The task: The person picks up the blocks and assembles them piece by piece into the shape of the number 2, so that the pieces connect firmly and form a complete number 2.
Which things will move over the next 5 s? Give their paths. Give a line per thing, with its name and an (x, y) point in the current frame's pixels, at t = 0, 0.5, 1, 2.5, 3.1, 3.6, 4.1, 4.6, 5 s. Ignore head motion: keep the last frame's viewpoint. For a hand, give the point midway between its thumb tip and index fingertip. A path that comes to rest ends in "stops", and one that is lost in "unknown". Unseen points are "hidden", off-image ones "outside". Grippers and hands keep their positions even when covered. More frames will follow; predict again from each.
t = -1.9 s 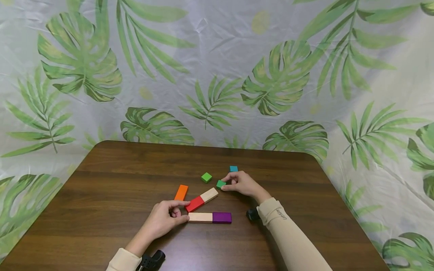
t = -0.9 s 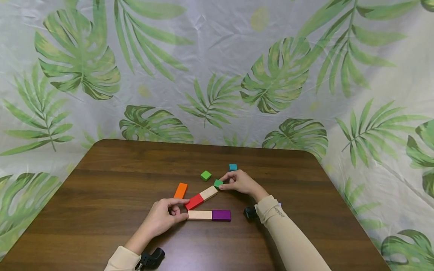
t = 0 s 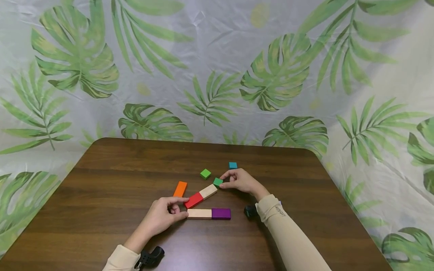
right hand: (224, 183) (224, 182) (224, 182) (263, 189) (275, 197) (278, 202) stops

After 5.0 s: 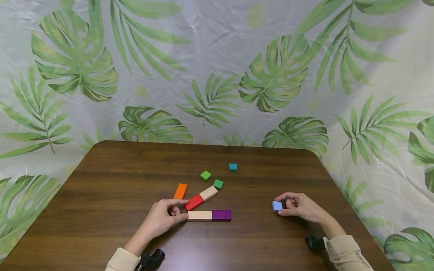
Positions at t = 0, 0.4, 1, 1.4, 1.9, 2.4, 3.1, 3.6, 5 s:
light blue square block: (277, 205) (277, 206) (273, 201) (267, 196) (259, 192) (251, 188) (241, 184) (239, 182) (229, 178)
right hand: (280, 206) (279, 206) (276, 201) (270, 196) (261, 192) (254, 188) (244, 184) (240, 183) (231, 178)

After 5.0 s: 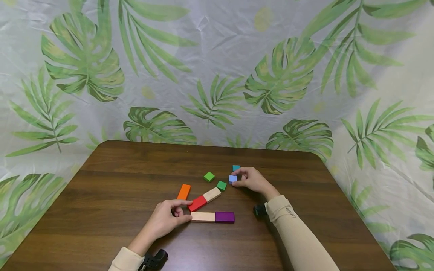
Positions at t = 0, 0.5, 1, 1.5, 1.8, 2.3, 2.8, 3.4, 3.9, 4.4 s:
light blue square block: (233, 179) (230, 178) (228, 177) (226, 176) (226, 177) (225, 176) stops

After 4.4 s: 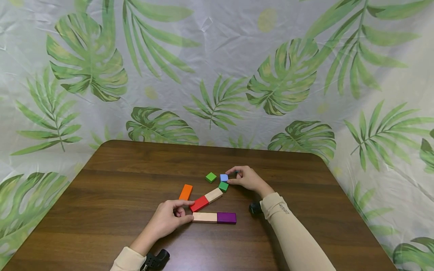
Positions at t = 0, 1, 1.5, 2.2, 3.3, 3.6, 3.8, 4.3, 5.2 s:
teal square block: (238, 170) (238, 170) (238, 169) (238, 169) (238, 170) (238, 170) (237, 170) (231, 167) (224, 167)
right hand: (230, 178) (232, 176) (240, 170) (242, 168) (242, 169) (241, 169) (241, 169) (235, 166) (228, 166)

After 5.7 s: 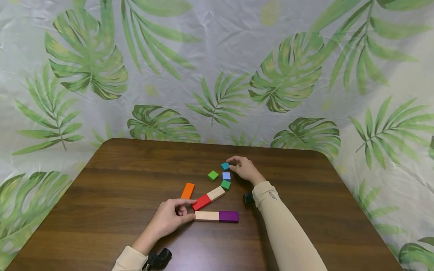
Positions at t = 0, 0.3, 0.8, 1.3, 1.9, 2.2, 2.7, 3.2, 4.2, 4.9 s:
right hand: (230, 164) (229, 164) (228, 165) (227, 165) (227, 165) (227, 166) (227, 165) (220, 169) (209, 175) (193, 184)

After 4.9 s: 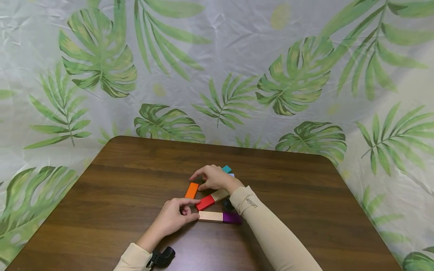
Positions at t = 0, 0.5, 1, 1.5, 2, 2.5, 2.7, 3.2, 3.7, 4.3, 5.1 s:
orange rectangular block: (192, 191) (189, 191) (188, 186) (203, 165) (210, 167) stops
right hand: (197, 184) (195, 187) (197, 183) (211, 166) (217, 167) (219, 167) (219, 166) (220, 165) (221, 165) (221, 165) (213, 174)

